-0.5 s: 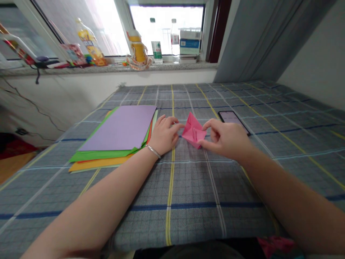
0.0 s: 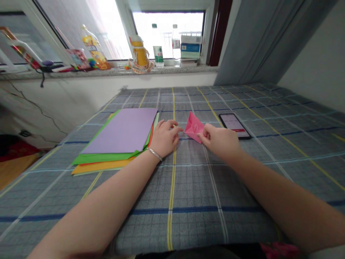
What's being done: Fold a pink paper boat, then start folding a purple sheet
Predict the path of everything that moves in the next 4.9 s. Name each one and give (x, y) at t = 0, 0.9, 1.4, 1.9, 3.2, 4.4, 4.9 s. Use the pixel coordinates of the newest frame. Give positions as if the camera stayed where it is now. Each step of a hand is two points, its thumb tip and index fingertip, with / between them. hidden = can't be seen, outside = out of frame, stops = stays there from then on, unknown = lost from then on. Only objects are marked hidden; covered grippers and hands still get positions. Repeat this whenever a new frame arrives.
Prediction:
pink paper boat: (194, 128) (209, 112) stops
purple paper sheet: (126, 130) (126, 130) (126, 130) (125, 125) (156, 133) stops
left hand: (176, 135)/(182, 131) (178, 138)/(183, 135) (168, 134)/(167, 126) (151, 133)/(143, 136) (179, 155)/(181, 144) (179, 148)/(173, 152) (182, 151)/(170, 150)
right hand: (199, 133)/(206, 136) (212, 117)/(218, 115) (200, 134)/(199, 132) (195, 141)/(193, 138) (186, 146)/(184, 141) (186, 147)/(184, 144) (185, 151)/(181, 146)

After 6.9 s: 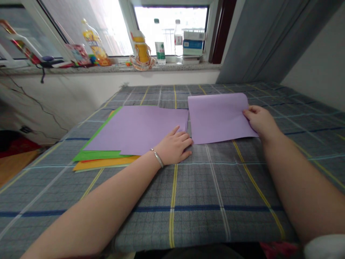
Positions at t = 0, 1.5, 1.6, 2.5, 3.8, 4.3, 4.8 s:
purple paper sheet: (220, 118) (191, 138) (191, 138) (192, 141) (192, 154) (187, 158) (192, 148)
purple paper sheet: (157, 130) hidden (129, 127) stops
right hand: (242, 112)/(242, 115) (212, 141)/(212, 136) (212, 141)/(212, 137) (213, 143)/(210, 132) (220, 152)/(209, 140) (213, 165)/(209, 164) (218, 154)/(216, 155)

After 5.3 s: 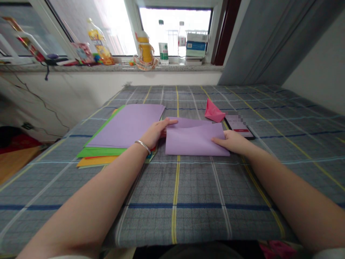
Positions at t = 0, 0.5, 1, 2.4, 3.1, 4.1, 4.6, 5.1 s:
left hand: (171, 118)/(179, 122) (177, 132)/(173, 118) (179, 135)/(179, 128) (182, 128)/(178, 131) (182, 128)/(180, 130) (179, 127)/(181, 124) (178, 130)/(181, 128) (179, 131)/(180, 131)
right hand: (211, 140)/(215, 145) (210, 135)/(211, 137) (217, 127)/(217, 127) (219, 125)/(221, 123) (220, 125)/(221, 123) (217, 127)/(217, 123) (214, 129)/(216, 128) (211, 130)/(211, 131)

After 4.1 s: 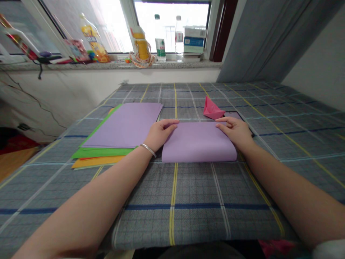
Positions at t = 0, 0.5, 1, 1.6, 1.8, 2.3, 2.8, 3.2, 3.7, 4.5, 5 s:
left hand: (176, 126)/(179, 123) (176, 129)/(179, 126) (177, 130)/(179, 130) (182, 135)/(190, 133) (182, 135)/(190, 134) (188, 138)/(190, 135) (190, 139)/(191, 133) (194, 145)/(192, 132) (191, 146)/(196, 134) (193, 164)/(195, 134) unknown
right hand: (216, 125)/(216, 121) (213, 127)/(214, 126) (209, 128)/(210, 129) (210, 129)/(210, 129) (210, 128)/(209, 129) (207, 139)/(204, 130) (196, 139)/(189, 131) (192, 152)/(191, 131) (192, 157)/(193, 130) (198, 164)/(194, 131) (199, 164)/(192, 132)

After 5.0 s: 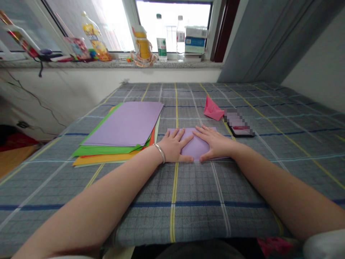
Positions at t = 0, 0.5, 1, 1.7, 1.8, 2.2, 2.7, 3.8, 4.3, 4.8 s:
purple paper sheet: (195, 146) (196, 146) (195, 145) (195, 145) (195, 145) (195, 144) (196, 144) (197, 137) stops
right hand: (200, 163)/(193, 132) (200, 163)/(193, 132) (200, 162)/(195, 131) (215, 162)/(205, 131) (218, 162)/(209, 132) (218, 158)/(211, 132) (208, 131)/(208, 126) (215, 123)/(220, 118) (215, 121)/(220, 118) (217, 119)/(218, 118)

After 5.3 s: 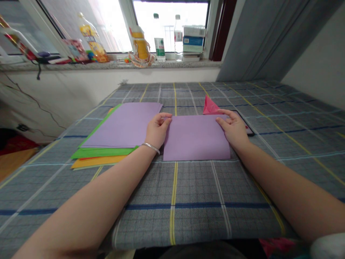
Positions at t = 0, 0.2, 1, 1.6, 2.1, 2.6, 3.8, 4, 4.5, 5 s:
left hand: (171, 120)/(172, 117) (171, 121)/(172, 119) (173, 126)/(175, 128) (182, 131)/(190, 131) (193, 135)/(194, 131) (192, 135)/(195, 130) (193, 160)/(198, 134) (188, 160)/(195, 137) (174, 160)/(181, 135) (163, 161)/(173, 135)
right hand: (215, 119)/(216, 114) (214, 120)/(213, 117) (208, 127)/(208, 126) (205, 129)/(195, 129) (193, 138)/(196, 130) (193, 137)/(196, 130) (199, 159)/(195, 129) (204, 159)/(200, 129) (217, 159)/(208, 133) (223, 159)/(211, 133)

